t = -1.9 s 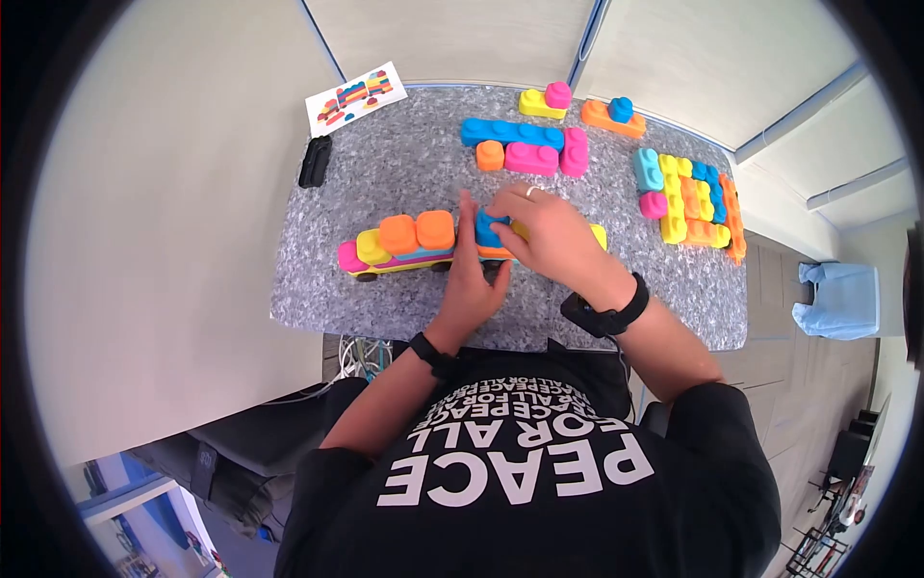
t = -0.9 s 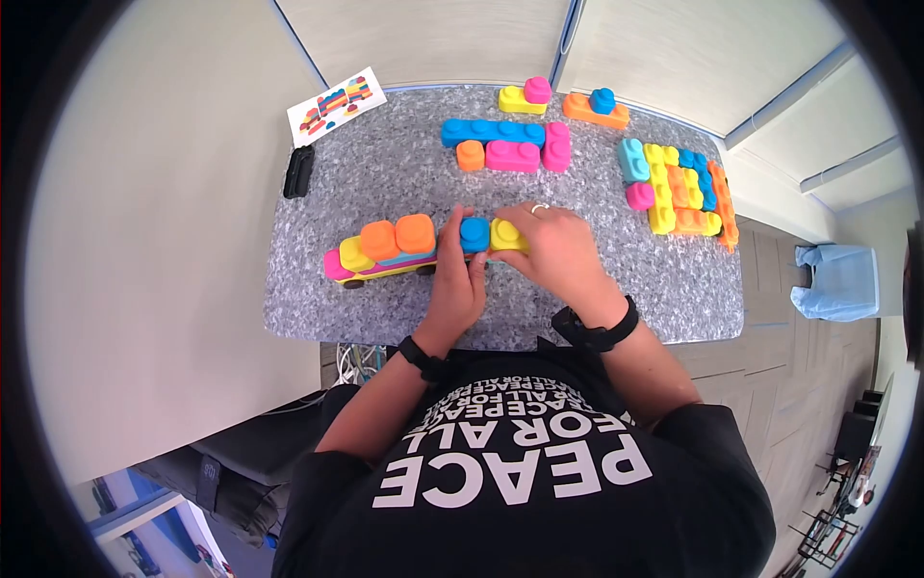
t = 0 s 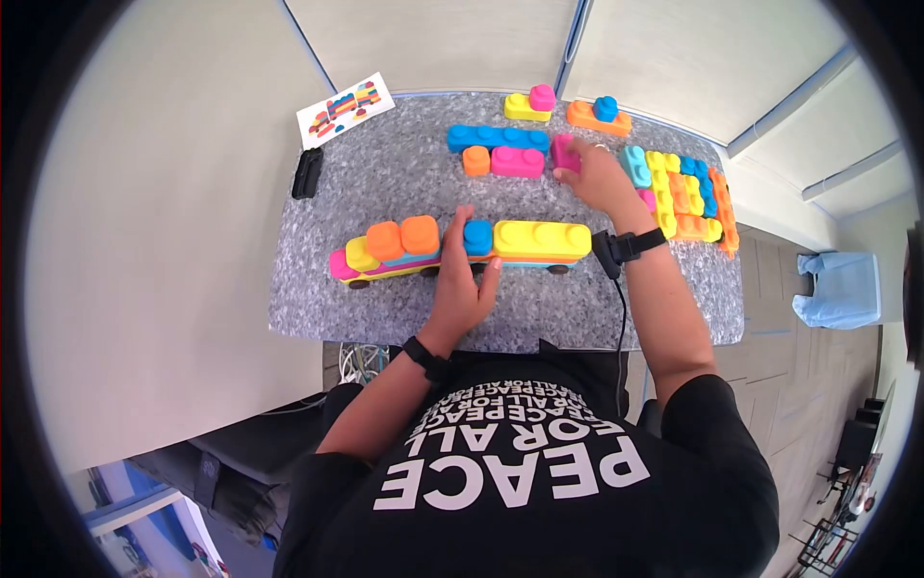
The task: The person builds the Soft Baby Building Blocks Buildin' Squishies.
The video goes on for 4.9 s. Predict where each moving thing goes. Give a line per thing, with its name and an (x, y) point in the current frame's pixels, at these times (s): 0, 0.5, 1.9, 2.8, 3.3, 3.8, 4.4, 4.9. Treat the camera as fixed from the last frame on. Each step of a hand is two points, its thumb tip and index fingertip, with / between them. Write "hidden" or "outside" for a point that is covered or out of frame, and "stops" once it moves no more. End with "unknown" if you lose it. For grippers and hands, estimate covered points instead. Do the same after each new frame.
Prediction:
pink two-stud block: (564, 153) (529, 163) (506, 231) stops
pink two-stud block: (517, 162) (517, 162) (517, 162) (562, 170) (568, 221) (568, 225) (567, 233) (573, 242)
right hand: (559, 175)/(566, 148) (552, 177)/(548, 154) (554, 182)/(543, 147) (578, 181)/(572, 159) (588, 236)/(571, 217) (555, 268)/(566, 227) (553, 268)/(564, 247) (577, 187)/(578, 150)

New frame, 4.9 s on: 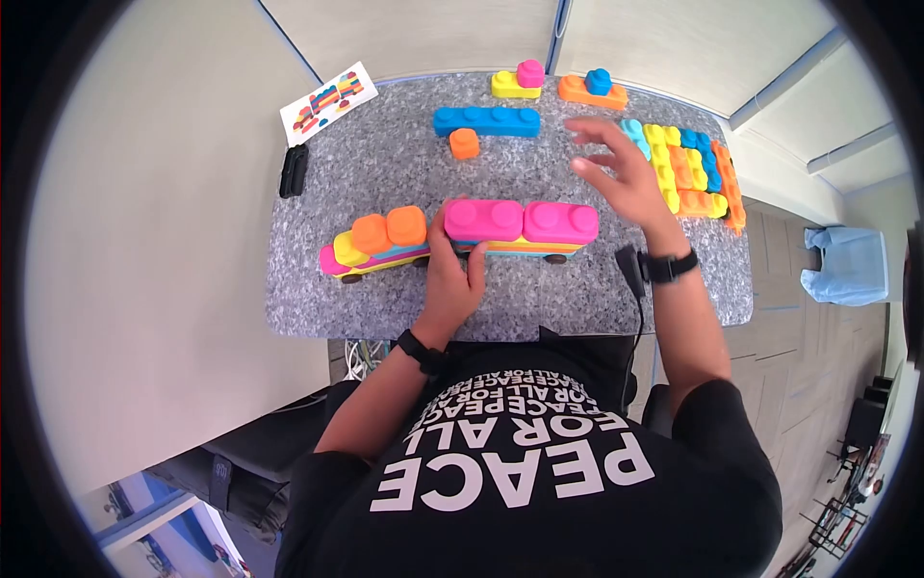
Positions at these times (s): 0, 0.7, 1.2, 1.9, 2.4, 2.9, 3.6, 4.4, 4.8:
long blue four-stud block: (487, 121) (510, 102) (524, 209) (521, 211) (524, 211) (523, 212) (514, 213) stops
small orange one-stud block: (463, 143) (463, 143) (463, 143) (463, 143) (463, 143) (463, 143) (463, 143) (581, 96) (455, 201)
right hand: (570, 166)/(569, 126) (558, 117)/(555, 99) (589, 230)/(576, 209) (571, 244)/(576, 226) (499, 269)/(471, 206) (491, 271)/(468, 210) (524, 162)/(501, 142) (576, 112)/(591, 69) (452, 228)/(439, 179)

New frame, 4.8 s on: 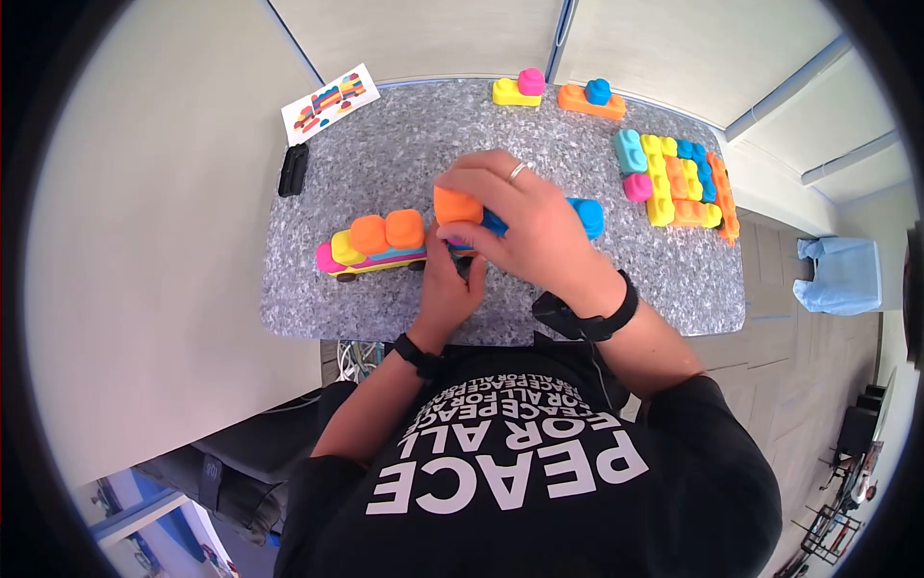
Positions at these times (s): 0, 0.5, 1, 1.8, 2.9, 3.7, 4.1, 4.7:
long blue four-stud block: (505, 221) (505, 221) (505, 221) (540, 216) (473, 207) (461, 209) (473, 216) (476, 215)
small orange one-stud block: (458, 204) (455, 212) (461, 209) (473, 209) (348, 199) (337, 201) (348, 202) (348, 205)
multicolored block train: (456, 249) (456, 249) (456, 249) (467, 238) (380, 236) stops
orange wheeled wagon base: (725, 195) (725, 195) (725, 195) (725, 195) (735, 185) (569, 260) (569, 252) (565, 242)
left hand: (480, 258)/(443, 213) (478, 261)/(449, 215) (480, 259)/(445, 213) (579, 292)/(612, 217) (460, 234)/(469, 191) (457, 238)/(466, 189) (465, 242)/(470, 202) (468, 241)/(470, 203)
right hand: (452, 230)/(442, 182) (455, 241)/(450, 206) (462, 238)/(453, 186) (705, 224)/(724, 195) (733, 208)/(750, 199) (595, 278)/(579, 247) (596, 272)/(577, 242) (592, 263)/(576, 232)

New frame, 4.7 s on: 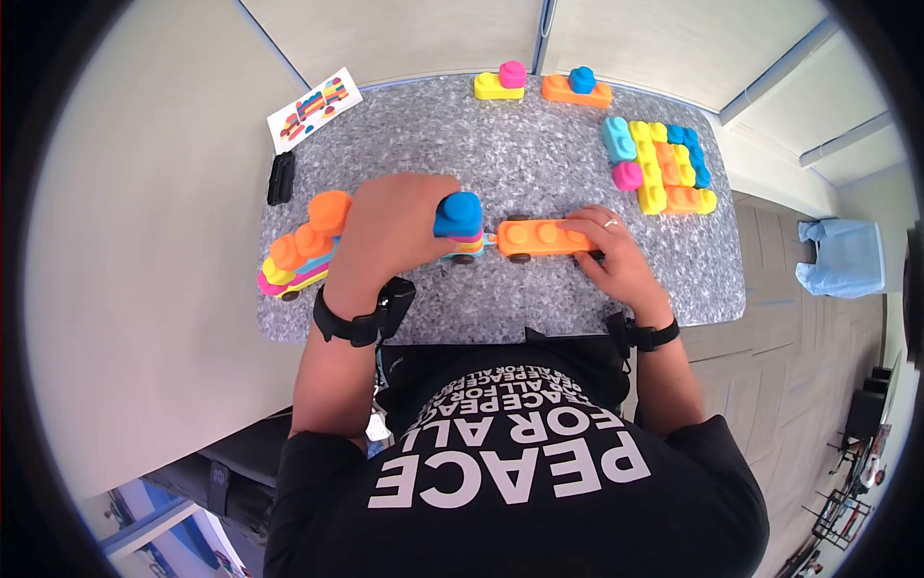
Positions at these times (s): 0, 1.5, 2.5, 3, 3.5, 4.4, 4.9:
blue three-stud block: (697, 158) (560, 219) (543, 233) stops
small yellow one-stud block: (705, 201) (705, 201) (705, 201) (705, 201) (706, 199) (610, 230) (605, 231)
right hand: (581, 255)/(563, 225) (596, 220)/(582, 201) (531, 294)/(512, 229) (532, 282)/(526, 224) (709, 207)/(705, 181) (615, 240)/(609, 214) (604, 241)/(595, 215)

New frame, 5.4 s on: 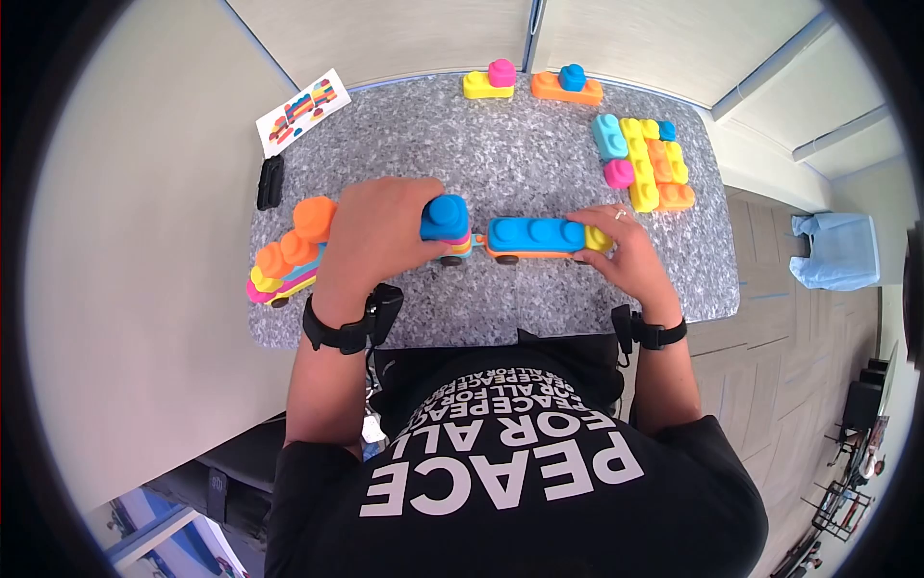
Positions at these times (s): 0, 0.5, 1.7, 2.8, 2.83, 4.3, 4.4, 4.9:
orange wheeled wagon base: (543, 254) (543, 254) (543, 254) (543, 254) (543, 254) (543, 254) (543, 254) (508, 249)
blue three-stud block: (536, 234) (536, 234) (536, 234) (536, 234) (536, 234) (536, 234) (536, 234) (504, 230)
orange two-stud block: (676, 197) (676, 197) (604, 220) (582, 233) (583, 233) hidden (608, 228) (604, 205)
orange two-stud block: (658, 160) (658, 160) (658, 160) (658, 160) (658, 160) (557, 259) (550, 270) (542, 261)
right hand: (577, 261)/(571, 217) (578, 256)/(576, 215) (607, 235)/(602, 205) (576, 246)/(565, 214) (578, 243)/(569, 210) (553, 226)/(528, 216) (532, 234)/(511, 224) (514, 243)/(514, 213)

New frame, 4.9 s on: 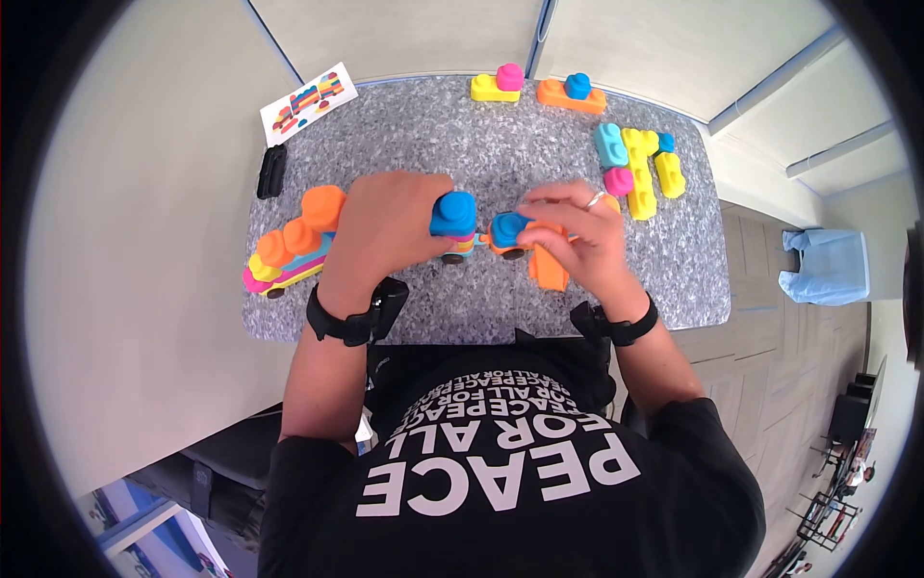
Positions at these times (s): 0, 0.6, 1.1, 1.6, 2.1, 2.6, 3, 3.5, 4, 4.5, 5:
orange wheeled wagon base: (514, 247) (545, 244) (541, 264) (521, 259) stops
blue three-stud block: (511, 228) (526, 229) (529, 249) (516, 250) (529, 246) stops
orange two-stud block: (609, 208) (588, 214) (590, 241) (618, 247) (589, 228) stops
orange two-stud block: (547, 260) (560, 193) (547, 216) (525, 227) stops
yellow two-stud block: (670, 175) (670, 175) (670, 175) (670, 175) (670, 175) (670, 175) (670, 175) (668, 173) (613, 169) (532, 219) (530, 219)
right hand: (521, 241)/(523, 212) (548, 204)/(560, 158) (530, 245)/(562, 203) (526, 264)/(519, 203) (534, 257)/(511, 200) (537, 245)/(527, 211) (529, 254)/(526, 210) (670, 165)/(688, 155) (627, 193)/(631, 157) (541, 245)/(539, 205) (539, 243)/(538, 209)

